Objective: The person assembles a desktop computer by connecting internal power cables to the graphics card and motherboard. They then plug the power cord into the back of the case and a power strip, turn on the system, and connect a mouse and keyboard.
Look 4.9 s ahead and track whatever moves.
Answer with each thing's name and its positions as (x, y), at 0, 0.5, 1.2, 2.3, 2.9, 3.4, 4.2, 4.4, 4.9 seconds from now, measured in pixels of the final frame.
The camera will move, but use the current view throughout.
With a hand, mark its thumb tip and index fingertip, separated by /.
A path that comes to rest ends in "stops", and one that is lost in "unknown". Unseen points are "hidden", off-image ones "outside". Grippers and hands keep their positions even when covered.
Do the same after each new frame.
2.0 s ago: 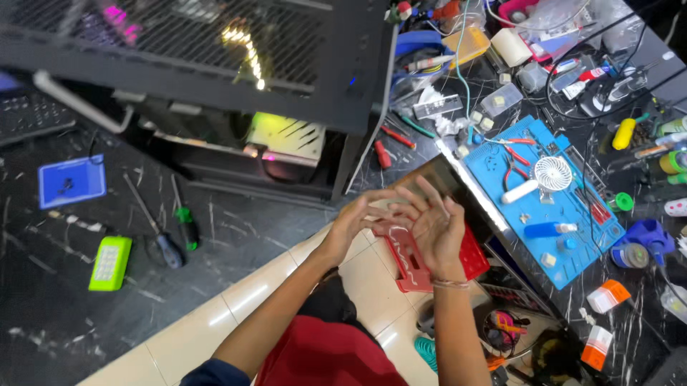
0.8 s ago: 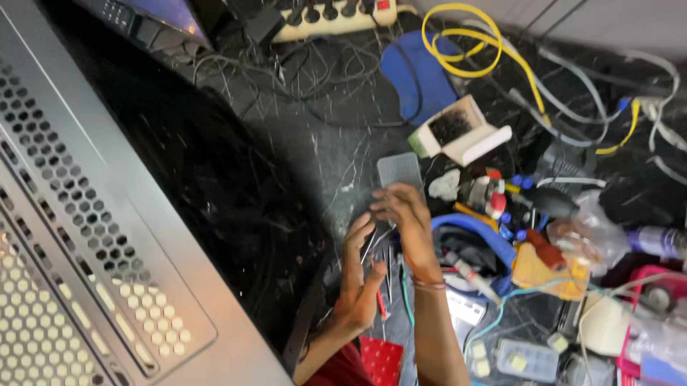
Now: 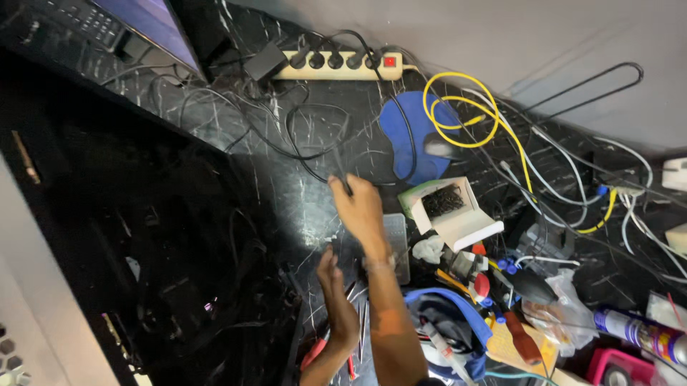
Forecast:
black wired computer mouse: (440, 147) (400, 178) (369, 184) (346, 290) (399, 380) (475, 351) outside outside outside
left hand: (336, 273)/(330, 254) (370, 230)/(354, 204) (398, 266)/(406, 266) outside (371, 301)/(367, 265) unknown
right hand: (333, 179)/(345, 200) (379, 254)/(396, 298) (371, 253)/(356, 221) (372, 312)/(381, 348) outside (501, 375)/(473, 317) unknown

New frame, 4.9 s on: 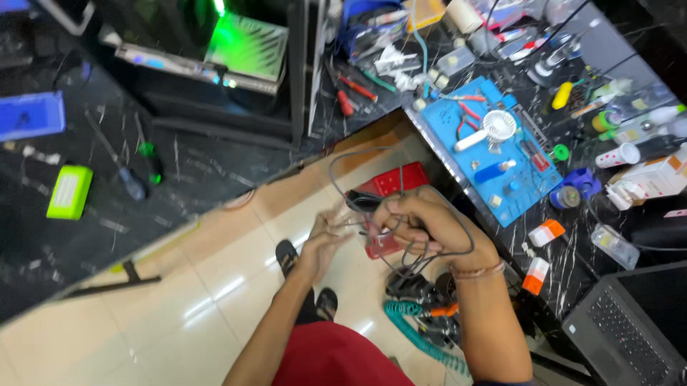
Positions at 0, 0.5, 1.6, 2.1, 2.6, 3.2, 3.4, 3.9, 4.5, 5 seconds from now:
black wired computer mouse: (363, 202) (267, 233) (151, 186) (195, 181) (183, 155) hidden hidden hidden (189, 158) (189, 158)
left hand: (341, 236)/(334, 219) (270, 235)/(253, 241) (87, 144)/(98, 159) (17, 81)/(3, 60) (97, 131)/(111, 118) (63, 185)/(70, 182) (75, 119)/(67, 109) (69, 49)/(68, 36) outside outside
right hand: (385, 201)/(388, 226) (295, 205)/(290, 213) (129, 143)/(157, 161) (185, 173)/(195, 165) (173, 167)/(193, 138) (125, 105)/(120, 114) (106, 92)/(103, 100) (77, 51)/(111, 54) outside outside

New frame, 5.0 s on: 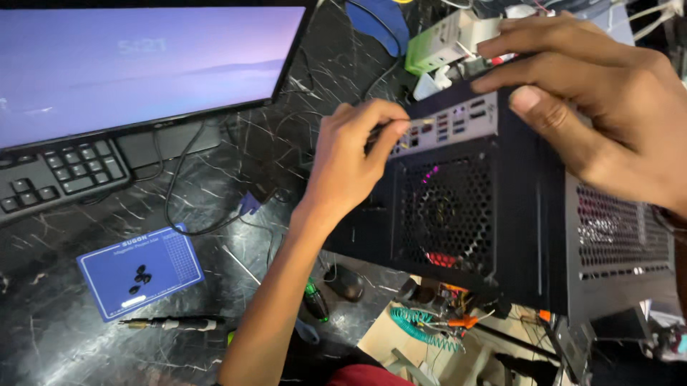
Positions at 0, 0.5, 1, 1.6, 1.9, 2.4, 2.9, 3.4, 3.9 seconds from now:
left hand: (403, 124)/(403, 123) (418, 117)/(417, 121) (426, 119)/(423, 120) (429, 118)/(426, 119) (436, 118)/(433, 119) (450, 191)/(435, 201) outside outside outside
right hand: (518, 96)/(483, 84) (510, 50)/(480, 51) (507, 60)/(474, 57) (493, 69)/(464, 88) (489, 70)/(460, 87) (478, 193)/(489, 179) outside outside/(425, 383) (436, 383)/(422, 369)

